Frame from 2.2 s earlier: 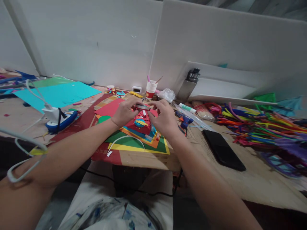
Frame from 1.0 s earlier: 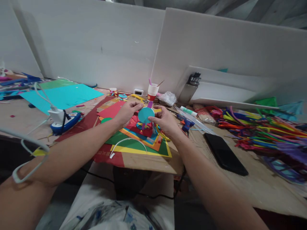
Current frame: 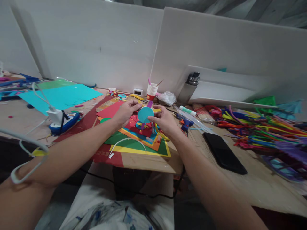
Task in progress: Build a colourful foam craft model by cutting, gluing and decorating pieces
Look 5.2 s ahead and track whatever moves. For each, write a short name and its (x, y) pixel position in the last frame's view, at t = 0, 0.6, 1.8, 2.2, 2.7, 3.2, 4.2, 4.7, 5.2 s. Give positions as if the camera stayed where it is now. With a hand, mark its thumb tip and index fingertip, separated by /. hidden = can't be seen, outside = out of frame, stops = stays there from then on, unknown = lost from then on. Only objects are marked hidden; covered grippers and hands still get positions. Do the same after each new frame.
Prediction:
teal foam disc model with strips: (146, 115) (146, 115) (146, 116) (146, 117) (146, 116) (146, 115) (141, 107) (138, 104) (138, 105)
blue hot glue gun: (186, 123) (186, 123) (186, 123) (186, 123) (186, 123) (186, 123) (183, 120) (183, 119) (196, 113)
left hand: (144, 103)/(140, 107) (145, 104)/(140, 107) (145, 105)/(144, 111) (145, 105)/(143, 111) (146, 105)/(145, 113) (149, 111)/(144, 114) (144, 109)/(143, 107) (141, 107)/(138, 103) (141, 107)/(137, 104)
right hand: (148, 117)/(152, 107) (148, 117)/(152, 107) (148, 118)/(152, 107) (148, 118)/(151, 108) (148, 118)/(152, 107) (148, 118)/(152, 106) (166, 104)/(167, 102) (179, 124)/(181, 122) (188, 115)/(187, 114)

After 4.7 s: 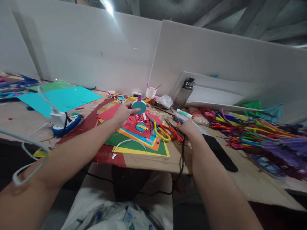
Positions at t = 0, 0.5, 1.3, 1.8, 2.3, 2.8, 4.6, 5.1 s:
teal foam disc model with strips: (139, 107) (139, 108) (137, 105) (141, 107) (140, 109) (134, 118) stops
blue hot glue gun: (180, 121) (192, 116) (177, 104) (173, 107) (177, 108) (180, 109) (159, 111) (160, 111)
left hand: (142, 110)/(139, 106) (142, 110)/(138, 107) (139, 108)/(137, 103) (136, 109)/(136, 105) (137, 111)/(137, 107) (132, 123)/(136, 118) (161, 123)/(160, 124) (162, 124)/(159, 124)
right hand: (177, 126)/(179, 124) (185, 117)/(185, 117) (172, 111)/(173, 108) (167, 115)/(167, 111) unknown

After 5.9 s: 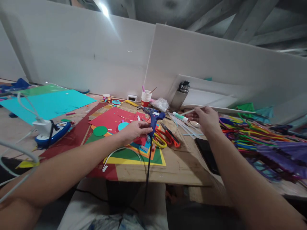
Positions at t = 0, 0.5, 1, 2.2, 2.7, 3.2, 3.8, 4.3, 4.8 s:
teal foam disc model with strips: (123, 127) (123, 127) (123, 127) (123, 127) (126, 128) (127, 127) (130, 123) (126, 108) (126, 113)
blue hot glue gun: (154, 116) (150, 112) (149, 113) (163, 113) (159, 116) (159, 116) (158, 116) (162, 113) (162, 113)
long translucent glue stick: (207, 105) (207, 108) (206, 110) (198, 126) (194, 122) (194, 123) (194, 123) (201, 123) (205, 119)
left hand: (156, 130)/(155, 129) (151, 124)/(151, 124) (153, 127)/(152, 126) (132, 132)/(137, 123) (123, 136)/(132, 125) (124, 131)/(130, 126) (130, 123)/(127, 122) (126, 110)/(126, 106) (124, 114)/(122, 111)
right hand: (192, 108)/(193, 111) (180, 106)/(180, 106) (177, 108)/(177, 111) (159, 116)/(160, 119) (155, 120)/(157, 124) (155, 121)/(157, 124) (154, 120)/(156, 124) (159, 120)/(160, 117) (159, 121)/(159, 120)

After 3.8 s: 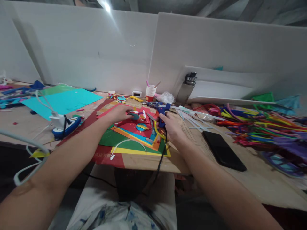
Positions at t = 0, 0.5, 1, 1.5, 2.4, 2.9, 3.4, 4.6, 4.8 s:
teal foam disc model with strips: (134, 116) (129, 100) (128, 103) (128, 104) (129, 107) (130, 107) (129, 108) (133, 108) (130, 105)
blue hot glue gun: (162, 109) (165, 105) (165, 105) (163, 106) (162, 107) (162, 107) (162, 108) (175, 116) (173, 117)
long translucent glue stick: (199, 114) (206, 112) (210, 108) (212, 105) (210, 103) (210, 102) (213, 101) hidden hidden
left hand: (134, 117)/(131, 116) (130, 104)/(130, 100) (127, 107)/(126, 104) (128, 109)/(127, 106) (128, 110)/(127, 105) (127, 110)/(127, 106) (127, 111)/(128, 106) (134, 110)/(134, 105) (134, 108)/(134, 104)
right hand: (157, 113)/(159, 117) (162, 111)/(163, 109) (162, 112)/(163, 111) (161, 114)/(161, 114) (160, 114)/(161, 115) (160, 114)/(160, 115) (161, 114)/(158, 112) (176, 116)/(178, 118) (172, 113)/(174, 114)

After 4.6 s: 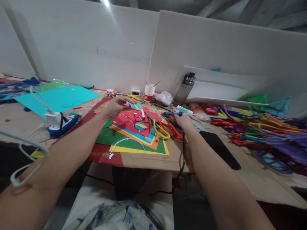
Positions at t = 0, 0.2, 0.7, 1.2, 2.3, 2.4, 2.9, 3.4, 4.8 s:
teal foam disc model with strips: (134, 106) (133, 104) (133, 104) (134, 107) (139, 115) (139, 116) (138, 114) (137, 112) (141, 105)
small yellow foam strip: (141, 125) (141, 125) (141, 125) (141, 126) hidden hidden (146, 114) hidden (153, 111)
left hand: (134, 109)/(133, 104) (133, 107)/(133, 103) (135, 107)/(134, 103) (135, 110)/(136, 105) (135, 116)/(136, 112) (135, 116)/(136, 112) (135, 115)/(136, 111) (136, 115)/(137, 110) (142, 107)/(141, 108)
right hand: (174, 115)/(176, 117) (171, 112)/(173, 113) (143, 126)/(142, 125) (144, 126)/(143, 126) (154, 112)/(150, 111) (153, 112)/(148, 112) (150, 114)/(146, 114) (149, 115)/(145, 115) (148, 114)/(146, 109)

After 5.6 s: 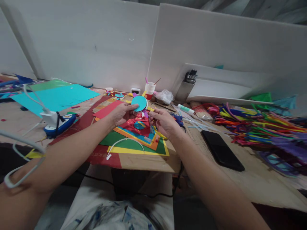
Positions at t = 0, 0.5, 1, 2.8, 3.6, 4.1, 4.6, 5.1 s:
teal foam disc model with strips: (139, 103) (140, 105) (140, 105) (136, 108) (135, 113) (135, 113) (135, 114) (135, 118)
blue hot glue gun: (178, 119) (178, 119) (178, 119) (193, 96) (164, 102) (164, 104) (163, 104) (165, 101)
long translucent glue stick: hidden hidden hidden (206, 111) (217, 100) (215, 97) (212, 93) (216, 99)
small yellow foam strip: (151, 109) (152, 110) (152, 110) hidden (144, 116) (144, 115) (144, 116) (142, 125)
left hand: (140, 105)/(139, 107) (140, 107)/(140, 108) (141, 107)/(140, 108) (134, 108)/(133, 104) (133, 110)/(133, 109) (133, 110)/(132, 109) (133, 110)/(132, 109) (130, 114)/(134, 114)
right hand: (148, 112)/(148, 112) (147, 112)/(151, 115) (146, 113)/(145, 111) (180, 108)/(182, 105) (161, 114)/(160, 106) (161, 114)/(159, 106) (161, 115)/(160, 107) (161, 112)/(161, 105)

